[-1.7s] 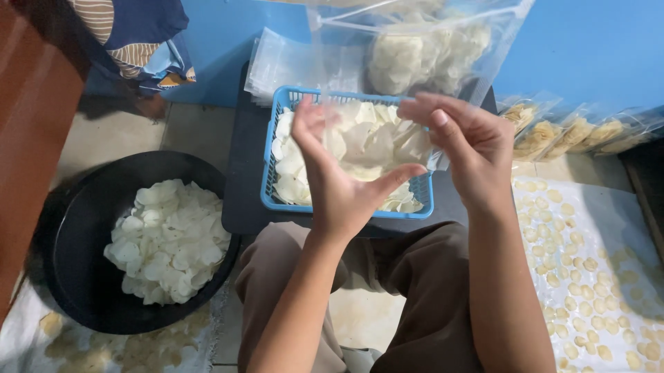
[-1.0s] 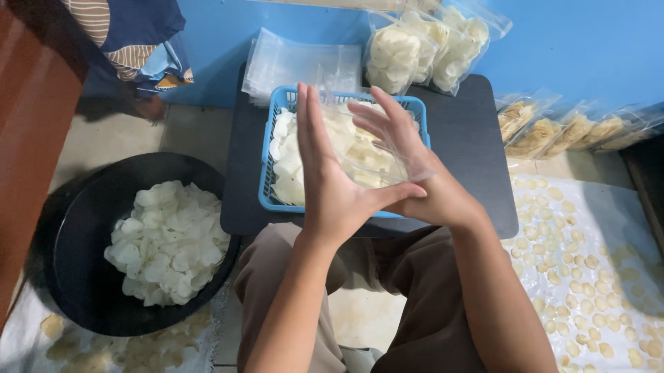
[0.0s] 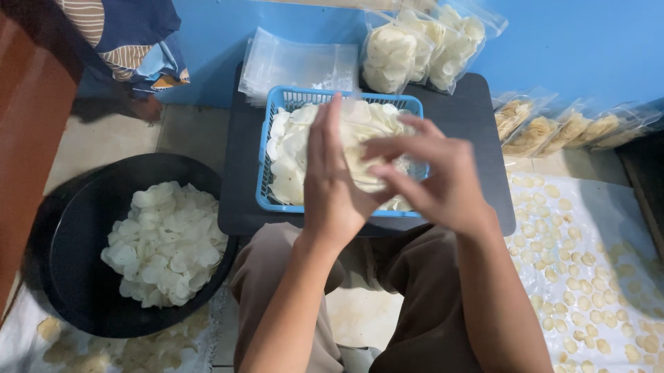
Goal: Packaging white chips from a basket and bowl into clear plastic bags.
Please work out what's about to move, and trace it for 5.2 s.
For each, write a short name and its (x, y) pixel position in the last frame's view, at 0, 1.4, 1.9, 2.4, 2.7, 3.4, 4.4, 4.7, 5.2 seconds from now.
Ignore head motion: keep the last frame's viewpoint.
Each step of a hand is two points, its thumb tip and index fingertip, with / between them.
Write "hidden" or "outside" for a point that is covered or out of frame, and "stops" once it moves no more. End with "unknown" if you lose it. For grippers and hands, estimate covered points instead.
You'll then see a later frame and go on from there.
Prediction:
clear zip bag with chips: (365, 143) (366, 144) (368, 143) (360, 143) (339, 138) (352, 138) stops
round white chip: hidden (441, 93) (379, 138) hidden hidden hidden hidden hidden hidden
left hand: (412, 170)/(337, 100) (400, 186)/(324, 102) (412, 193)/(335, 101) (394, 183)/(316, 101) (383, 174)/(290, 99) (389, 181)/(309, 100) (386, 179)/(305, 97) (386, 181)/(308, 98) (392, 180)/(310, 99)
right hand: (367, 172)/(367, 157) (467, 97)/(468, 87) (382, 131)/(385, 122) (412, 102)/(411, 99) (390, 165)/(387, 149) (445, 70)/(454, 55) (402, 169)/(394, 149) (396, 137)/(393, 123) (373, 101)/(384, 94)

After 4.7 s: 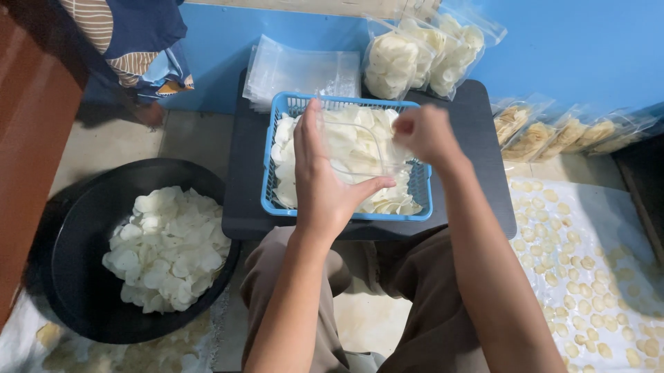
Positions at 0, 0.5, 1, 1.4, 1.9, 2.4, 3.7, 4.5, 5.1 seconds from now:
clear zip bag with chips: (358, 143) (358, 142) (360, 138) (362, 140) (363, 141) (360, 140) (363, 137) (380, 107) (381, 105)
left hand: (392, 185)/(317, 102) (398, 183)/(320, 104) (398, 181)/(318, 102) (399, 183)/(320, 104) (398, 186)/(323, 105) (401, 183)/(321, 104) (411, 180)/(327, 103) (375, 160)/(299, 93) (402, 173)/(352, 102)
right hand: (400, 142)/(397, 128) (382, 105)/(393, 99) (407, 171)/(401, 148) (392, 156)/(397, 156) (421, 83)/(428, 73) (413, 93)/(410, 99) (430, 95)/(452, 67) (388, 145)/(383, 111) (406, 136)/(407, 136)

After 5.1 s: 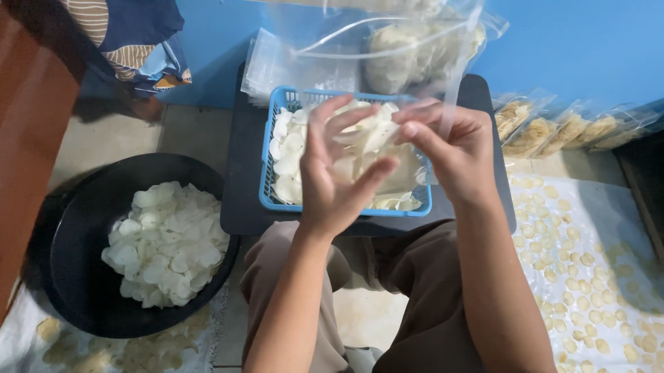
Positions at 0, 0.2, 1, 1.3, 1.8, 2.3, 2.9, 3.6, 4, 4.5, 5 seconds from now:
clear zip bag with chips: (379, 98) (388, 98) (382, 104) (374, 98) (374, 126) (357, 132) (344, 128) (362, 134) (356, 142) (358, 133) (367, 135)
speckled white chip: hidden hidden hidden hidden hidden hidden hidden (448, 110) (346, 163) hidden hidden
left hand: (400, 168)/(349, 95) (368, 159)/(377, 109) (368, 148)/(371, 117) (396, 150)/(354, 96) (408, 214)/(322, 81) (399, 174)/(301, 85) (388, 166)/(296, 87) (409, 181)/(306, 93) (398, 178)/(299, 92) (398, 171)/(308, 95) (400, 178)/(322, 97)
right hand: (405, 131)/(406, 130) (397, 143)/(402, 135) (393, 136)/(407, 120) (405, 143)/(433, 56) (388, 212)/(383, 102) (384, 197)/(376, 103) (388, 190)/(391, 188) (465, 100)/(499, 80) (400, 79)/(411, 79) (388, 163)/(390, 153) (426, 108)/(421, 102)

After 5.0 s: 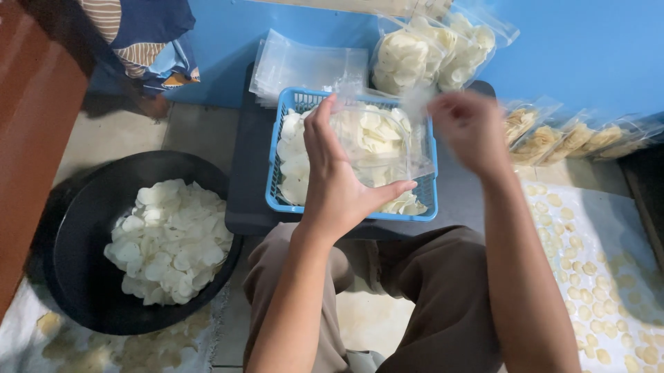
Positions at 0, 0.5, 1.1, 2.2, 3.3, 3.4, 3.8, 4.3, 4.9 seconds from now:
clear zip bag with chips: (379, 137) (384, 136) (368, 144) (366, 150) (366, 154) (366, 154) (369, 147) (368, 148) (379, 111)
left hand: (410, 180)/(336, 99) (415, 182)/(339, 97) (388, 168)/(324, 116) (391, 176)/(333, 118) (387, 174)/(329, 116) (388, 174)/(329, 115) (387, 176)/(331, 117) (395, 171)/(327, 113) (358, 134)/(342, 110)
right hand: (435, 112)/(430, 106) (423, 107)/(430, 108) (393, 165)/(396, 158) (391, 142)/(384, 131) (388, 178)/(397, 172) (401, 169)/(407, 161) (432, 115)/(428, 112) (422, 100)/(412, 91) (404, 120)/(393, 122)

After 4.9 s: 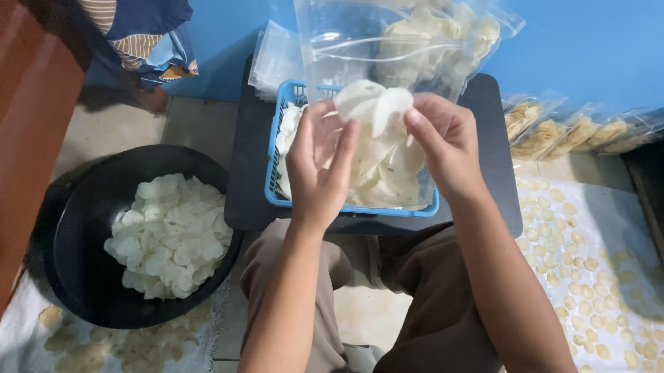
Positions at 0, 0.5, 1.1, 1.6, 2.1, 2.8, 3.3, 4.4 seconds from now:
clear zip bag with chips: (382, 104) (393, 100) (386, 103) (377, 102) (385, 102) (399, 86) (387, 79) (388, 97)
left hand: (360, 126)/(344, 102) (415, 181)/(351, 95) (355, 151)/(359, 88) (340, 147)/(340, 84) (348, 130)/(355, 90) (388, 162)/(369, 130) (391, 178)/(352, 82) (333, 125)/(355, 88)
right hand: (407, 113)/(395, 115) (419, 125)/(414, 95) (412, 116)/(394, 98) (406, 129)/(378, 86) (406, 133)/(385, 86) (435, 128)/(417, 95) (427, 137)/(422, 119) (434, 122)/(401, 81)

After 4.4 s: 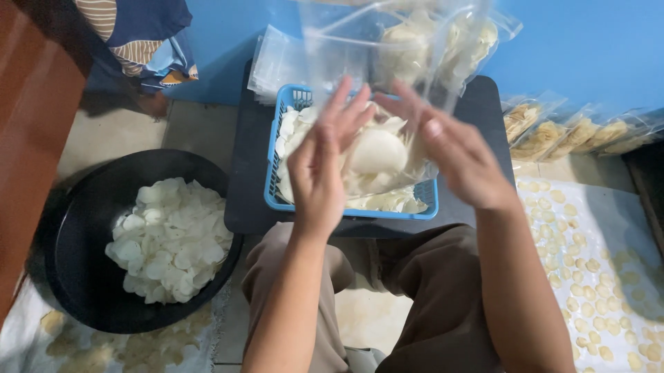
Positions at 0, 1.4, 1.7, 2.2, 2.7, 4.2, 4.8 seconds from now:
clear zip bag with chips: (382, 98) (384, 93) (358, 104) (348, 98) (343, 95) (393, 169) (352, 141)
left hand: (327, 127)/(349, 91) (353, 126)/(331, 83) (295, 117)/(329, 107) (284, 119)/(309, 105) (284, 123)/(312, 99) (424, 237)/(398, 118) (397, 180)/(327, 101)
right hand: (428, 123)/(394, 82) (373, 191)/(370, 123) (370, 186)/(363, 130) (379, 155)/(384, 133) (382, 149)/(391, 147) (387, 123)/(371, 108) (376, 153)/(373, 145)

